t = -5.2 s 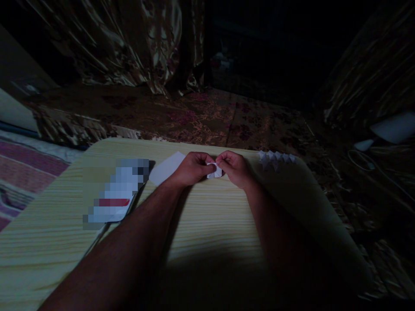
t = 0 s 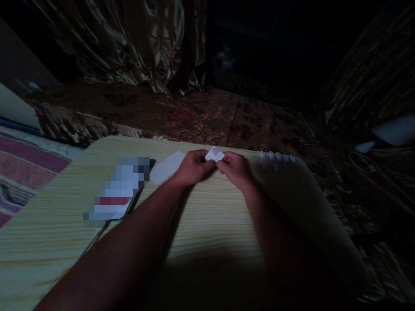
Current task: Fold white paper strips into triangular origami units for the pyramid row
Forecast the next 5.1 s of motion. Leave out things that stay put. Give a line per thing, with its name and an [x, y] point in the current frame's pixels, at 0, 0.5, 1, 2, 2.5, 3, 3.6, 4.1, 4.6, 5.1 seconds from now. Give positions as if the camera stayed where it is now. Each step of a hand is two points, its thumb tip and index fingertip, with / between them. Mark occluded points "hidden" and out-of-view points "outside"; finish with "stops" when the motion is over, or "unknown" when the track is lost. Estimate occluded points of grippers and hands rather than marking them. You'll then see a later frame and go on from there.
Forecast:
left hand: [217, 162]/[216, 161] [217, 163]/[216, 164] [218, 163]/[216, 164] [217, 165]/[216, 165] [215, 163]/[215, 162] [216, 163]/[215, 162] [215, 163]/[215, 163] [215, 164]/[213, 165] [212, 156]/[205, 158] [215, 157]/[210, 158]
right hand: [218, 163]/[220, 165] [218, 163]/[220, 163] [219, 163]/[220, 162] [218, 161]/[218, 162] [219, 164]/[220, 164] [218, 165]/[220, 165] [218, 164]/[218, 163] [217, 162]/[219, 164] [219, 160]/[222, 159] [216, 159]/[217, 155]

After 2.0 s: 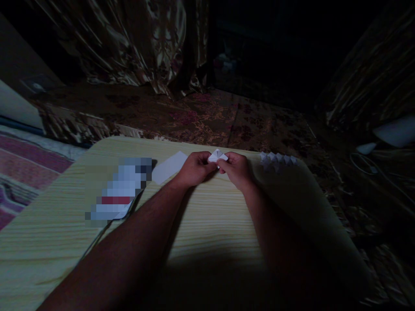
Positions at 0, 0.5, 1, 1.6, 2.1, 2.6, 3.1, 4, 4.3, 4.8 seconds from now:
small folded white paper origami unit: [217, 156] [216, 156] [215, 156] [216, 155] [217, 157] [210, 150] [212, 152] [212, 155] stops
left hand: [218, 165]/[217, 166] [216, 163]/[216, 163] [217, 164]/[216, 162] [217, 164]/[216, 164] [216, 164]/[215, 166] [213, 157]/[206, 159] [216, 158]/[211, 159] [217, 162]/[211, 165] stops

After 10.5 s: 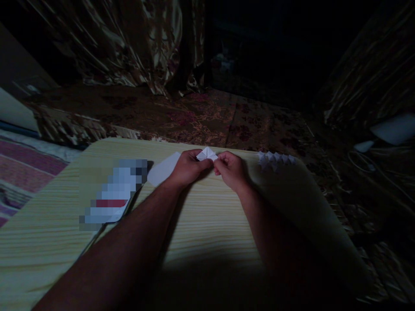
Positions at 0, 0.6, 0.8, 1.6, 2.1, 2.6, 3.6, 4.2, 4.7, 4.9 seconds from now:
small folded white paper origami unit: [207, 155] [208, 155] [208, 154] [206, 155] [207, 155] [208, 156] [211, 155] [215, 152] stops

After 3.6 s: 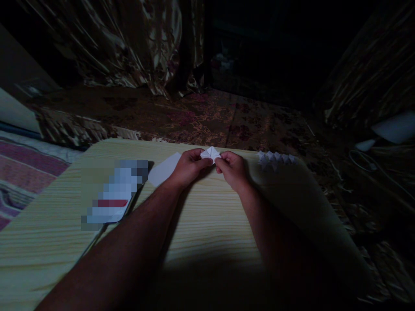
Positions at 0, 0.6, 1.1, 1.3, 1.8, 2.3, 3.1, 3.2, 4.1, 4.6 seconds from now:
left hand: [213, 161]/[209, 161] [214, 159]/[211, 160] [215, 163]/[211, 165] [215, 163]/[210, 165] [215, 165]/[211, 168] [220, 169]/[214, 167] [209, 155]/[203, 155] [208, 155]/[201, 152] [214, 162]/[210, 163] [216, 161]/[212, 163]

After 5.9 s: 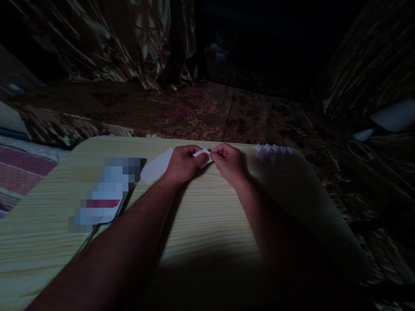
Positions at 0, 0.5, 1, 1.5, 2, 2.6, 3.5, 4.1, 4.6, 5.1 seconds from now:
left hand: [209, 155]/[205, 159] [208, 155]/[205, 157] [205, 152]/[201, 154] [207, 153]/[203, 155] [206, 155]/[204, 155] [208, 155]/[206, 156] [207, 154]/[203, 157] [211, 157]/[206, 154] [212, 157]/[207, 152] [209, 158]/[203, 144]

